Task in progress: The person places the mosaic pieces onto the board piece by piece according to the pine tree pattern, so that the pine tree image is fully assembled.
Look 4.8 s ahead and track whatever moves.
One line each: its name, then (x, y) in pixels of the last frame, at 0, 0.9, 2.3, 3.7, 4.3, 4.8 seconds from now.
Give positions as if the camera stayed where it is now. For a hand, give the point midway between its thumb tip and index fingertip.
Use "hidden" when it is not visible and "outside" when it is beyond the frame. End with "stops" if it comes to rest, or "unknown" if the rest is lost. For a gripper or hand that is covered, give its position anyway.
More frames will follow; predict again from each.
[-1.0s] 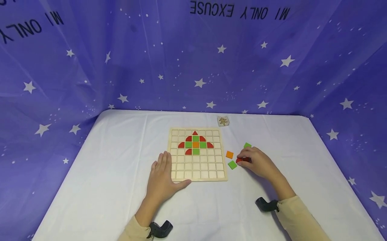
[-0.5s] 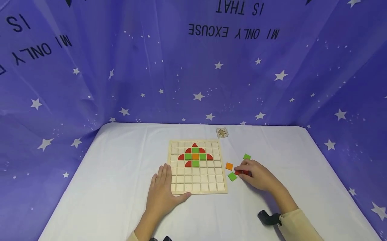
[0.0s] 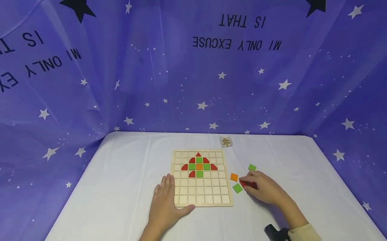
red quarter-circle tile: (244, 183) (244, 182) (216, 173) (208, 172) stops
right hand: (242, 187) (241, 184) (213, 174) (203, 173) stops

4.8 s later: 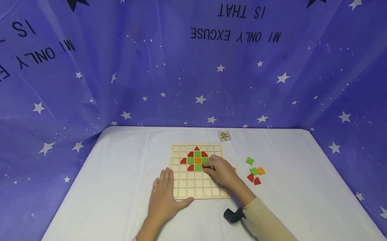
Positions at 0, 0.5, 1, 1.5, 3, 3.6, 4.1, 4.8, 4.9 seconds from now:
right hand: (200, 170) (201, 170) (201, 170) (209, 166) (254, 168) (252, 163) (250, 161) (250, 176) (251, 179)

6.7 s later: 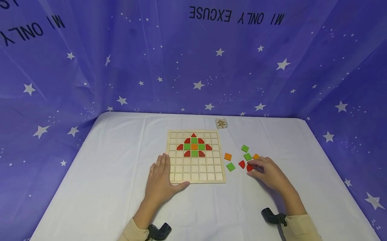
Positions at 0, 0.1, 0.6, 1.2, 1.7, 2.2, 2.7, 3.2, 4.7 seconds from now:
red quarter-circle tile: (250, 168) (250, 168) (249, 169) (223, 158) (186, 161) (180, 162) stops
right hand: (249, 170) (249, 170) (249, 171) (222, 162) (186, 164) (179, 163) (178, 163) (178, 165) (181, 165)

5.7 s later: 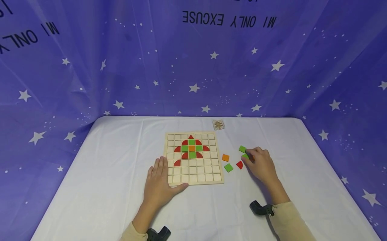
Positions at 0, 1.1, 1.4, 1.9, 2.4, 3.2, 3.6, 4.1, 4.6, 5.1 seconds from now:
green square tile: (246, 156) (243, 156) (242, 157) (217, 153) (187, 160) (185, 162) stops
right hand: (243, 156) (243, 158) (242, 158) (217, 155) (186, 162) (183, 163) (183, 166) (199, 163) (247, 158) (253, 162)

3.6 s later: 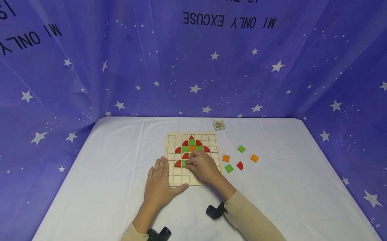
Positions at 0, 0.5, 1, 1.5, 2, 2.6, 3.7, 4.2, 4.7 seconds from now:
orange square tile: (255, 159) (255, 159) (255, 159) (252, 161) (233, 154) (196, 157) (193, 162) stops
right hand: (184, 166) (199, 163) (248, 159) (253, 163) (233, 157) (195, 159) (193, 164) stops

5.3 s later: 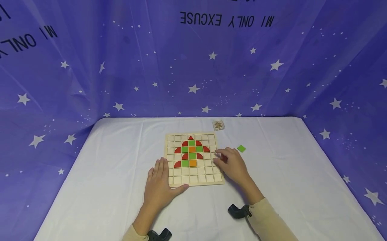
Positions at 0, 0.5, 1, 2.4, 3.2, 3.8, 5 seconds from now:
green square tile: (241, 149) (241, 149) (238, 149) (201, 162) stops
right hand: (214, 157) (242, 151) (238, 151) (199, 163) (199, 166) (229, 162) (235, 163)

